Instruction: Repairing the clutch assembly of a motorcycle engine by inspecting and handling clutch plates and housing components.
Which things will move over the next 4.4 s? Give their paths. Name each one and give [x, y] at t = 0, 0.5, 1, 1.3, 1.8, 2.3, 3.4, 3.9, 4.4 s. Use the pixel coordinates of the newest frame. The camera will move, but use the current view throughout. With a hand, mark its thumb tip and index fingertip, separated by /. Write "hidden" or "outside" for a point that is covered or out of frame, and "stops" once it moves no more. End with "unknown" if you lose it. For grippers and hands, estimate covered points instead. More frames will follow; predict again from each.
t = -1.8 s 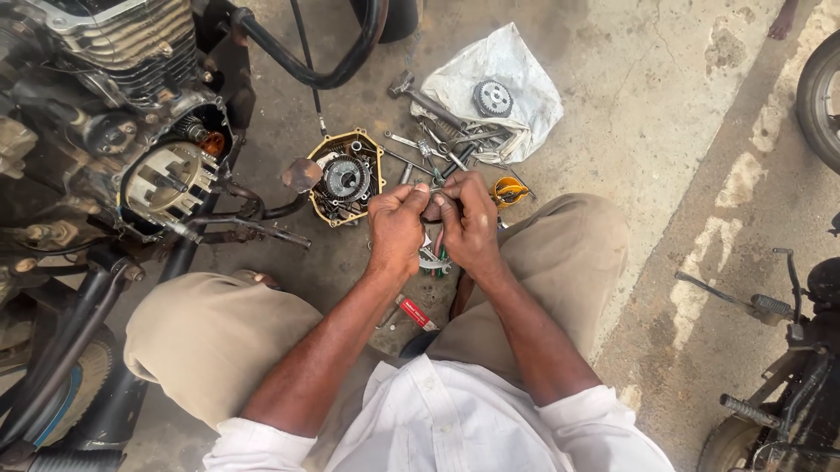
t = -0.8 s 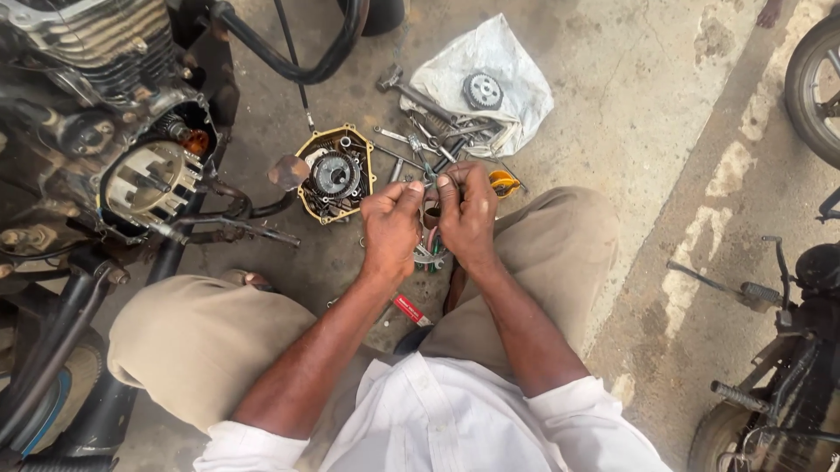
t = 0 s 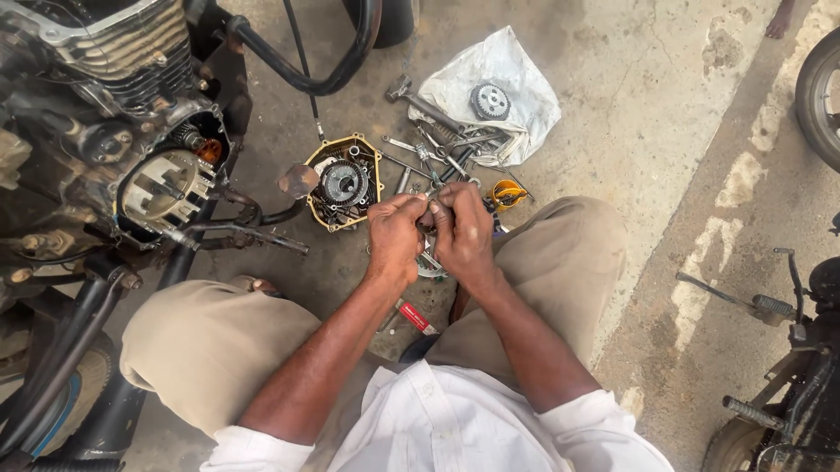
toothed steel clutch plate ring: [428, 236] [426, 240] [428, 232] [426, 215] [426, 206] [432, 182] [417, 177] [410, 181] [404, 184]
small piece of green sandpaper: [432, 202] [429, 206] [432, 198] [455, 192] [435, 172] [439, 155] [424, 147] hidden hidden
left hand: [420, 192]/[428, 204] [418, 194]/[424, 205] [417, 184]/[423, 200] [407, 179]/[426, 185] [420, 168]/[439, 166] [421, 156]/[437, 148] [413, 145]/[421, 156] unknown
right hand: [438, 192]/[446, 192] [433, 198]/[441, 196] [437, 182]/[445, 181] [459, 185]/[463, 186] [441, 166]/[448, 161] [445, 149]/[447, 143] [425, 141]/[429, 150] [398, 161]/[400, 161] [421, 141]/[415, 142]

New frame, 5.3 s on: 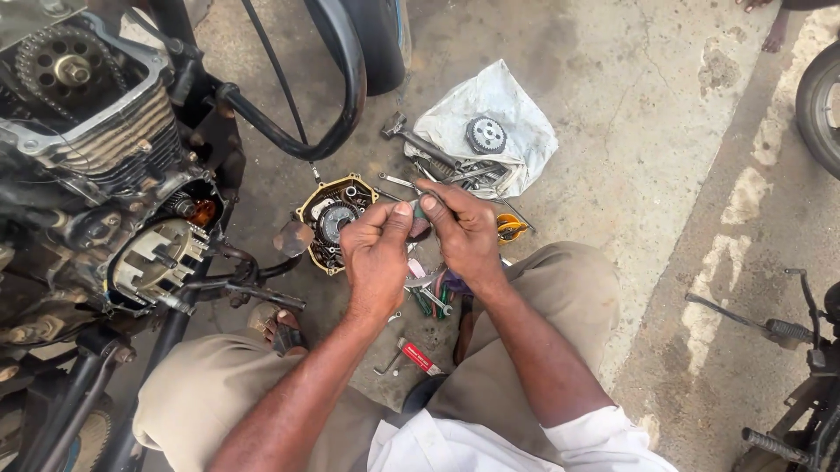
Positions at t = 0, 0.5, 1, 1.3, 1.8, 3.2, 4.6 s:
left hand: [405, 205]/[418, 218] [389, 214]/[397, 214] [384, 207]/[390, 214] [387, 208]/[392, 211] [387, 211]/[392, 216] [409, 200]/[418, 213] [417, 212]/[427, 215]
right hand: [424, 199]/[421, 181] [414, 210]/[411, 193] [417, 209]/[413, 190] [412, 205]/[411, 194] [416, 208]/[420, 202] [434, 203]/[441, 200] [436, 204]/[439, 204]

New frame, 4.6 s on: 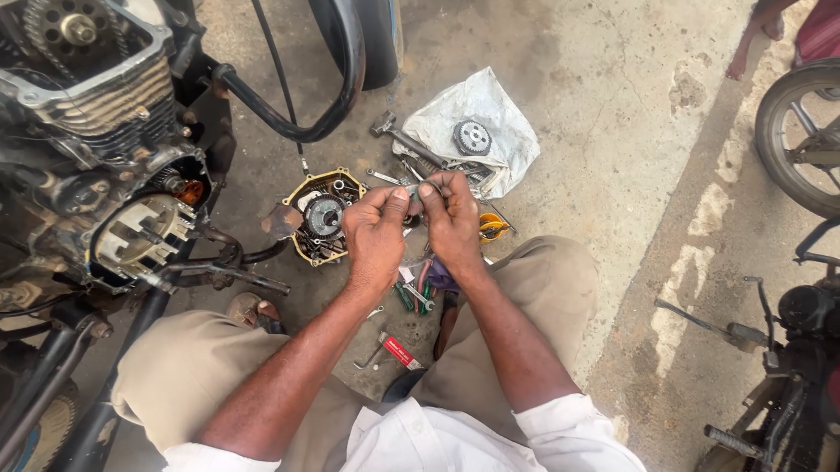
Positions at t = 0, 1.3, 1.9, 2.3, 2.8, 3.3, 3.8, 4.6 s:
small piece of green sandpaper: [417, 194] [430, 187] [434, 188] [427, 191] [428, 194] [431, 189] [440, 193] [427, 195]
left hand: [405, 192]/[414, 196] [405, 189]/[412, 194] [409, 194]/[414, 189] [408, 195]/[414, 194] [409, 194]/[415, 189] [410, 195]/[414, 187] [413, 187]/[427, 183] [415, 196]/[420, 195]
right hand: [423, 187]/[426, 187] [438, 181]/[439, 184] [439, 180]/[440, 180] [437, 181]/[438, 184] [439, 182]/[438, 183] [441, 179]/[441, 182] [450, 188]/[451, 187] [435, 189]/[439, 191]

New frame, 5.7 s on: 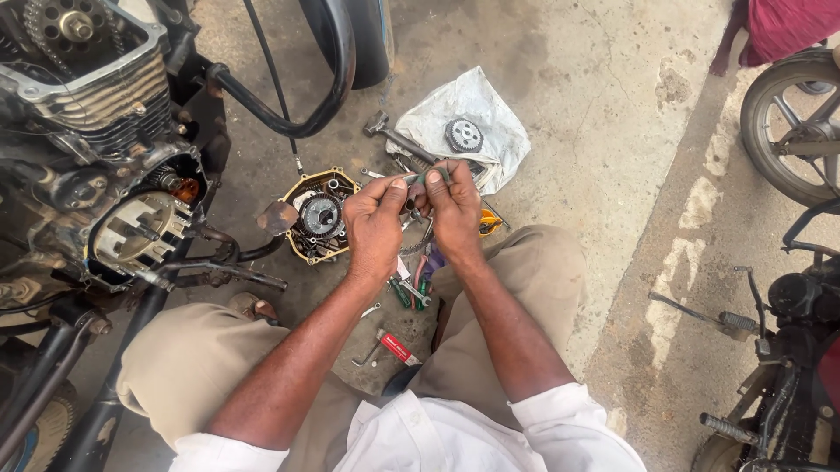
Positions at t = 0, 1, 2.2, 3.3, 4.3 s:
toothed steel clutch plate ring: [412, 214] [414, 217] [417, 219] [407, 222] [402, 233]
left hand: [400, 183]/[413, 180] [409, 189]/[414, 188] [412, 190]/[419, 191] [403, 192]/[409, 193] [399, 195]/[404, 196]

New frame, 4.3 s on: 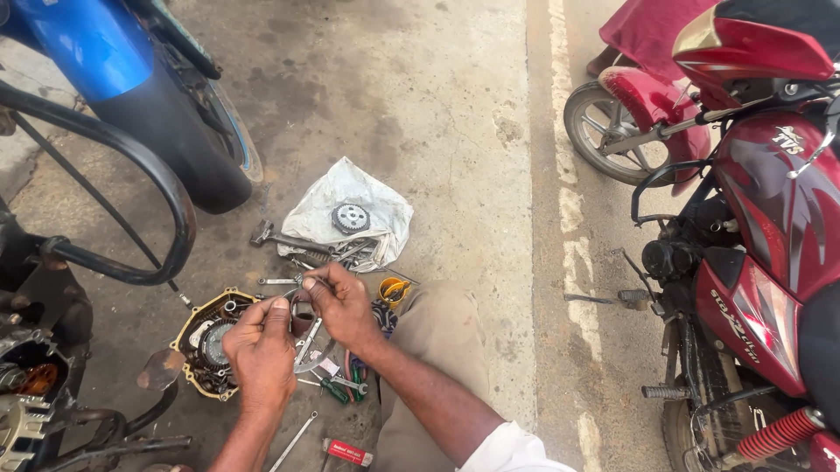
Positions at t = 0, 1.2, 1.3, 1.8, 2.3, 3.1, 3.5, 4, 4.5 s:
small piece of green sandpaper: [303, 287] [297, 288] [295, 295] [295, 283] [304, 289] [302, 293] [289, 297] [285, 300] [277, 310]
left hand: [283, 298]/[290, 296] [271, 300]/[277, 300] [266, 298]/[273, 301] [272, 295]/[279, 295] [268, 292]/[281, 292] [294, 298]/[301, 300] [274, 304]/[286, 307] [270, 303]/[279, 312] [268, 302]/[278, 313]
right hand: [308, 281]/[307, 279] [301, 284]/[300, 280] [298, 288]/[297, 283] [301, 279]/[298, 276] [309, 285]/[304, 279] [308, 289]/[308, 281] [290, 289]/[294, 288] [287, 291]/[291, 288] [279, 297]/[284, 295]

